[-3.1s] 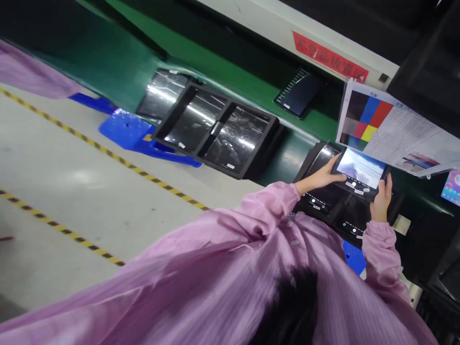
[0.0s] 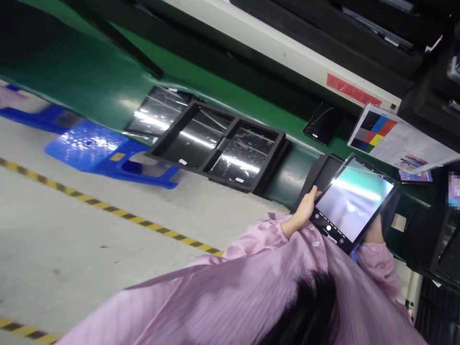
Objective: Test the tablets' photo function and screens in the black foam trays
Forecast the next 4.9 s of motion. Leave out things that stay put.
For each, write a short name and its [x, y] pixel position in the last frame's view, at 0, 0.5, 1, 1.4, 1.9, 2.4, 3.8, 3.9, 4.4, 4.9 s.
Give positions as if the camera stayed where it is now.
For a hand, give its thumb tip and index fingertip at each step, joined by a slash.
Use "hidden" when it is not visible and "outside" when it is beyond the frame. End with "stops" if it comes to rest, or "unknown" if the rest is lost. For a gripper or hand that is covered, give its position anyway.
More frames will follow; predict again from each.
black tablet with camera app: [352, 203] [375, 178] [379, 177] [377, 176] [374, 179] [356, 197] stops
black tablet with camera app: hidden hidden hidden hidden hidden [365, 210] [369, 212] [373, 212] [377, 208] [394, 185]
left hand: [316, 183]/[326, 199] [339, 222]/[328, 175] [340, 218]/[328, 170] [342, 221]/[329, 169] [335, 209]/[327, 178] [311, 186]/[306, 195] [359, 208]/[353, 198] [356, 202]/[352, 198] [333, 192]/[347, 203] [364, 235]/[348, 189]

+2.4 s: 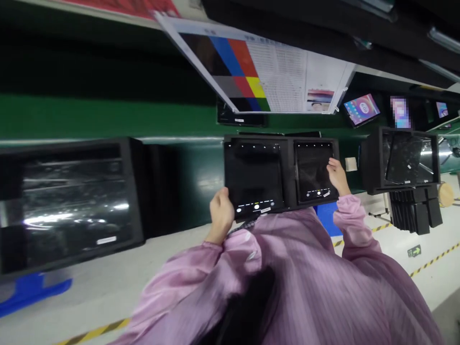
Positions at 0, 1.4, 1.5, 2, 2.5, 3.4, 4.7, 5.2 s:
black tablet with camera app: [314, 172] [319, 171] [321, 170] [317, 166] [307, 137] [308, 135] [326, 167] [319, 167]
left hand: [228, 183]/[235, 194] [304, 174]/[297, 166] [297, 171]/[294, 167] [248, 179]/[282, 178] [301, 205]/[258, 167] [303, 204]/[253, 166] [279, 199]/[284, 194] [271, 200]/[284, 195]
right hand: [332, 160]/[331, 154] [335, 154]/[332, 157] [341, 155]/[338, 155] unknown

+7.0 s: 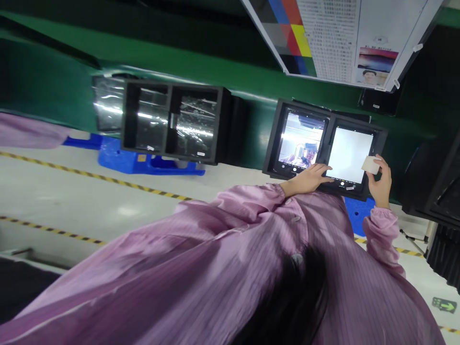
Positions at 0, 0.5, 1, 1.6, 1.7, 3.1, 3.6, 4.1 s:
small white block: [371, 165] [370, 165] [316, 152] [317, 150] [324, 149] [384, 167] stops
left hand: [320, 179]/[333, 181] [326, 181]/[341, 182] [285, 176]/[295, 171] [280, 170]/[293, 165] [285, 162]/[297, 157] unknown
right hand: [369, 173]/[373, 162] [370, 172]/[372, 162] [324, 161]/[321, 150] [321, 157]/[319, 149] [331, 155]/[337, 146] [356, 140]/[375, 136] [355, 146]/[381, 135] [356, 158]/[379, 137]

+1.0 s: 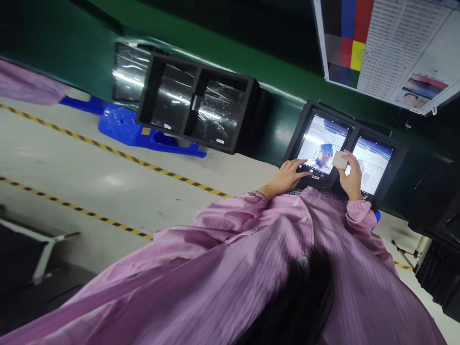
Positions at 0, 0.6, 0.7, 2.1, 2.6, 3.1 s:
small white block: [341, 160] [340, 157] [348, 158] [401, 184] stops
left hand: [300, 175]/[310, 173] [296, 170]/[309, 166] [303, 163]/[315, 159] unknown
right hand: [342, 168]/[342, 157] [340, 164]/[339, 155] [352, 164]/[357, 156] [373, 152]/[392, 151] [372, 157]/[399, 152] [372, 169]/[396, 152]

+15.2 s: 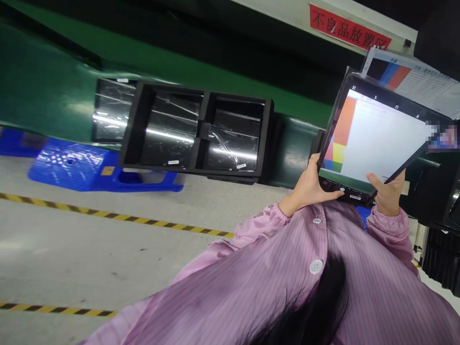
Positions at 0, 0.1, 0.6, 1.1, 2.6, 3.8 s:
black tablet with camera app: [374, 141] [374, 141] [376, 140] [377, 140] [377, 137] [330, 167]
left hand: [343, 194]/[325, 154] [344, 193]/[325, 153] [344, 193]/[325, 152] [343, 191]/[325, 152] [343, 200]/[324, 151] [305, 169]/[309, 179]
right hand: [365, 173]/[389, 150] [365, 173]/[389, 150] [368, 173]/[391, 150] [368, 168]/[392, 147] [367, 169]/[390, 149] [377, 198]/[384, 191]

